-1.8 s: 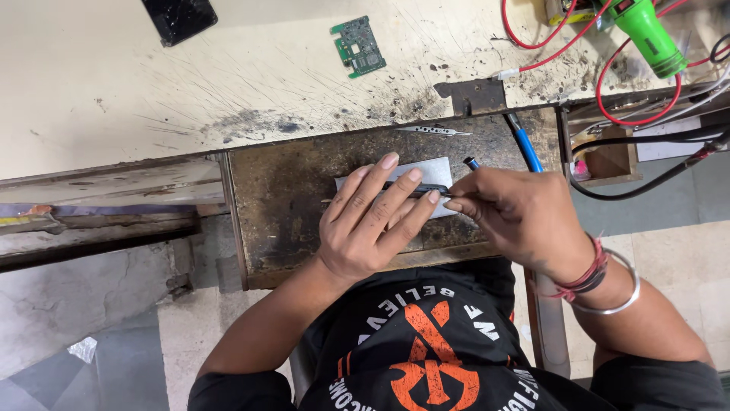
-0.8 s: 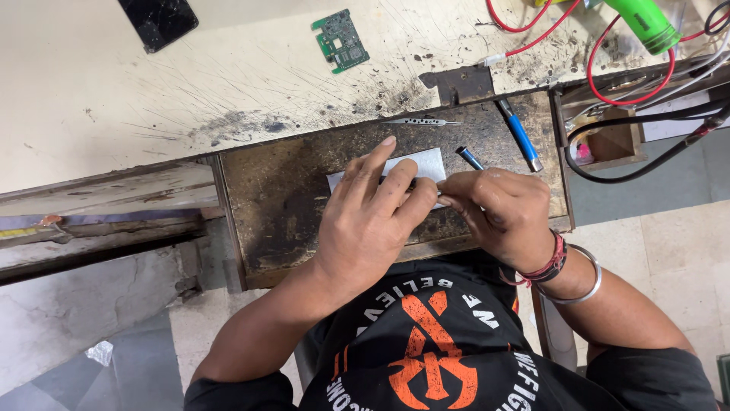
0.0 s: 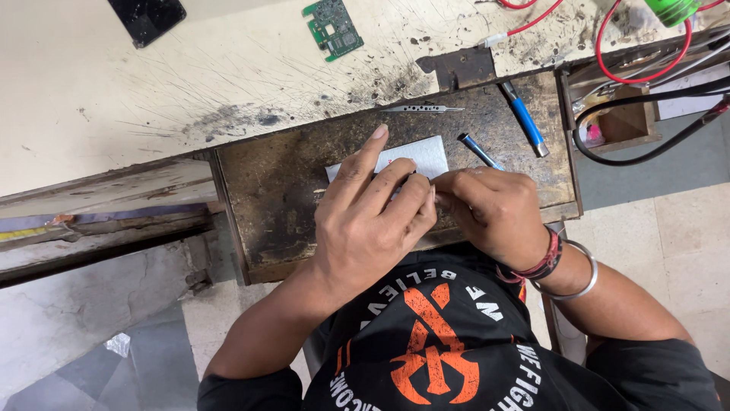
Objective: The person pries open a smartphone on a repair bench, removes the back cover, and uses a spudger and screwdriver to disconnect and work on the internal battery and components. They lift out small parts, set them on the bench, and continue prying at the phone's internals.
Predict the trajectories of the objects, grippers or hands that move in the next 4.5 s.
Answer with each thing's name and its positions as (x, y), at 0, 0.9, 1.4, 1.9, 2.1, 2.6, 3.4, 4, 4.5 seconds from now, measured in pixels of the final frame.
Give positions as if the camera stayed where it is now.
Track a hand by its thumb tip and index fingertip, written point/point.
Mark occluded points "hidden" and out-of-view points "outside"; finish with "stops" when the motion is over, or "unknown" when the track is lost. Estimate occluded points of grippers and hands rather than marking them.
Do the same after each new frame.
smartphone body: hidden (392, 203) (405, 203) (412, 198) (413, 197) (416, 199) (418, 197) (426, 177) (414, 169)
left hand: (424, 185)/(416, 183) (419, 213)/(419, 204) (416, 228)/(424, 206) (421, 236)/(424, 200) (418, 240)/(425, 200) (413, 250)/(430, 205) (408, 268)/(433, 208) (441, 249)/(449, 182) (392, 195)/(431, 155)
right hand: (440, 198)/(442, 189) (438, 218)/(438, 206) (428, 212)/(436, 205) (440, 211)/(439, 201) (443, 216)/(438, 201) (439, 212)/(442, 204) (438, 207)/(437, 197) (422, 238)/(418, 210) (438, 227)/(421, 209)

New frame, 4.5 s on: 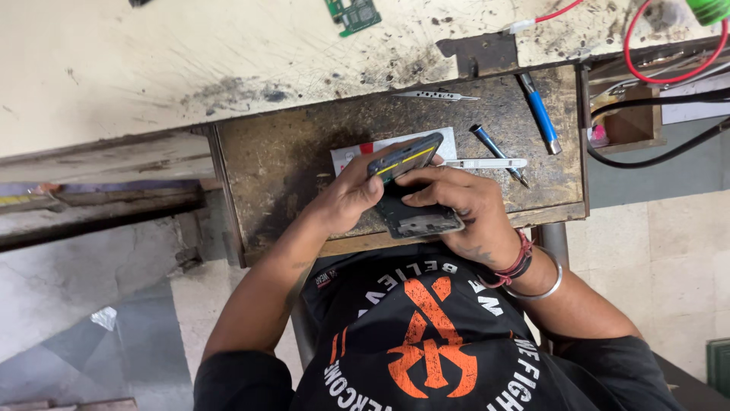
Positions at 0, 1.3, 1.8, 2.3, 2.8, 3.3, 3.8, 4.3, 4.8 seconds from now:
smartphone body: (405, 160) (404, 171) (401, 174) (361, 164) (284, 146) (304, 141) (319, 143) (386, 209) (413, 184)
black phone back cover: (417, 212) (438, 262) (442, 270) (436, 279) (440, 291) (514, 125) (567, 32) (470, 52) (470, 52)
silver scalpel: (481, 164) (481, 164) (481, 164) (481, 164) (481, 164) (481, 164) (481, 164) (490, 168) (497, 172)
left hand: (379, 186)/(424, 146) (367, 206)/(438, 160) (366, 213)/(439, 150) (327, 193)/(399, 121) (240, 184)/(289, 81) (241, 131)/(330, 80) (254, 118)/(346, 94) (400, 177)/(427, 173) (394, 180)/(401, 156)
right hand: (426, 220)/(409, 201) (441, 277)/(430, 259) (450, 290)/(437, 276) (443, 302)/(434, 294) (434, 294)/(440, 292) (510, 139)/(514, 117) (559, 52)/(547, 27) (442, 178)/(438, 153) (488, 178)/(496, 159)

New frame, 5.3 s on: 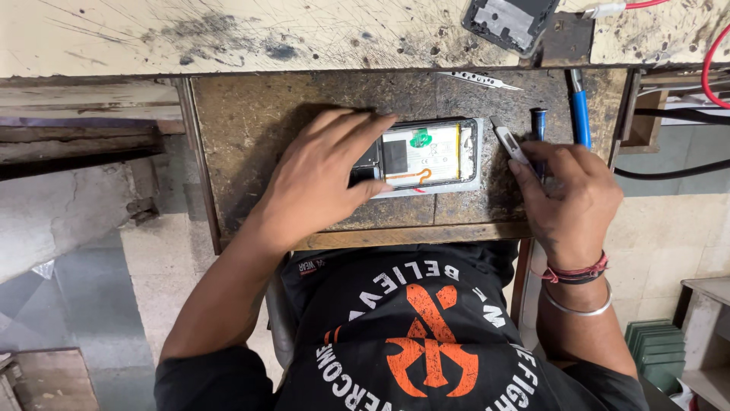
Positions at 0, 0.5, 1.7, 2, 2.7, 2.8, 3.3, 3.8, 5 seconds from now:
silver scalpel: (516, 153) (548, 154) stops
slim blue precision screwdriver: (538, 137) (548, 124) (535, 111) (527, 100) (506, 108) (497, 107) (497, 104) (499, 99) (545, 99)
left hand: (388, 191)/(386, 113) (371, 210)/(369, 126) (373, 209)/(377, 129) (371, 208)/(376, 129) (372, 208)/(376, 127) (370, 207)/(374, 126) (369, 204)/(373, 125) (370, 204)/(373, 122) (417, 179)/(419, 131)
right hand: (518, 161)/(535, 152) (554, 145)/(564, 125) (533, 144)/(533, 132) (537, 161)/(514, 148) (535, 136)/(536, 134) (531, 146)/(526, 138) (531, 146)/(516, 137) (533, 140)/(514, 121) (532, 153)/(504, 135)

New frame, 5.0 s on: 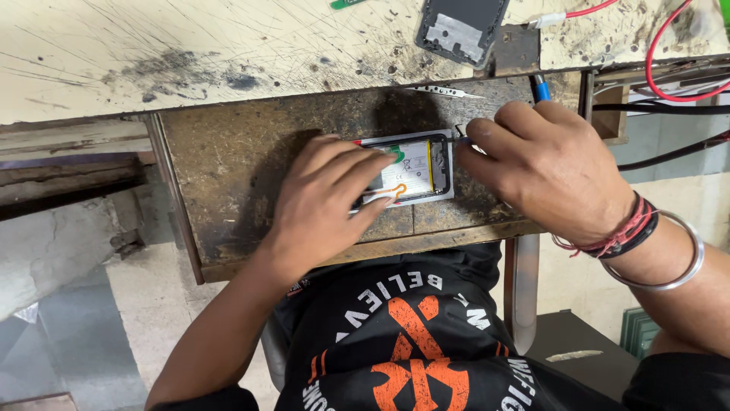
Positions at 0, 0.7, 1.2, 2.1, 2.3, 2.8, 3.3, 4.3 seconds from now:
slim blue precision screwdriver: (468, 142) (516, 153) (502, 156) (504, 151) (503, 151) (502, 147) (500, 145) (499, 162)
left hand: (391, 200)/(388, 154) (421, 149)/(426, 144) (423, 143)/(422, 135) outside outside outside outside (342, 219)/(335, 143)
right hand: (497, 168)/(470, 152) (507, 156)/(514, 150) (492, 158)/(498, 149) (493, 150)/(499, 141) (492, 151)/(498, 140) (491, 148)/(498, 137) (490, 146)/(498, 137) (506, 170)/(502, 153)

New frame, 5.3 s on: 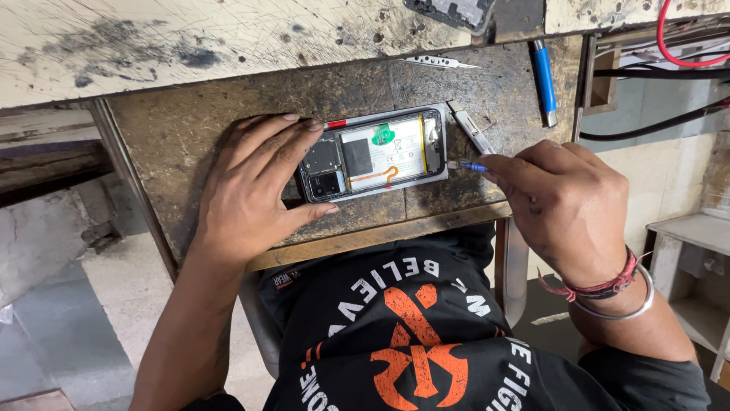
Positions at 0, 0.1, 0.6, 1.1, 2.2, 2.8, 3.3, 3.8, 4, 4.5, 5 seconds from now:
slim blue precision screwdriver: (479, 169) (476, 174) (469, 179) (444, 177) (441, 171) (445, 172) (449, 171) (460, 171) (452, 171) (474, 172) (484, 154)
left hand: (329, 213)/(316, 129) (330, 214)/(317, 129) (332, 214)/(317, 129) (331, 212)/(316, 123) (333, 206)/(322, 122) (336, 205)/(323, 123) (337, 204)/(325, 122) (337, 206)/(328, 125) (341, 209)/(332, 132) (402, 197)/(399, 166) (348, 105)/(362, 97)
right hand: (498, 174)/(484, 159) (496, 179)/(482, 164) (491, 190)/(474, 171) (476, 192)/(470, 167) (482, 190)/(470, 172) (490, 195)/(476, 182) (499, 190)/(470, 175) (504, 194)/(470, 169) (500, 201)/(463, 169) (477, 180)/(469, 164) (471, 156)/(476, 146)

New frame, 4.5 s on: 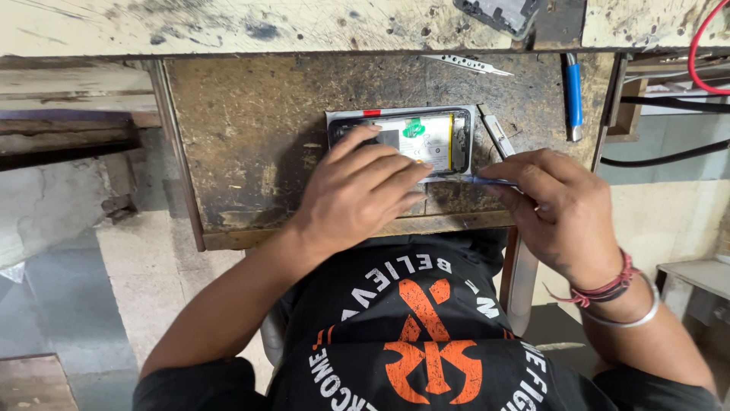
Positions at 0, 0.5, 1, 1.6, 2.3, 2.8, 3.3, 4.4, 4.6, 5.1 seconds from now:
smartphone body: (401, 144) (401, 144) (401, 144) (401, 144) (401, 144) (401, 144) (413, 145) (414, 143) (418, 136) (414, 137)
slim blue precision screwdriver: (495, 182) (505, 166) (513, 170) (515, 169) (513, 185) (477, 187) (447, 171) (442, 146) stops
left hand: (422, 198)/(422, 168) (384, 102)/(397, 97) outside (527, 365)/(573, 374) (424, 253)/(445, 198) (366, 203)/(359, 115) (376, 197)/(368, 154) (367, 187)/(351, 153) (368, 178)/(356, 160) (354, 167)/(342, 157)
right hand: (496, 190)/(491, 173) (492, 166)/(499, 157) (505, 168)/(513, 159) (512, 172)/(520, 164) (509, 189)/(514, 175) (500, 202)/(485, 178) (460, 183)/(459, 167) (444, 152)/(448, 140) stops

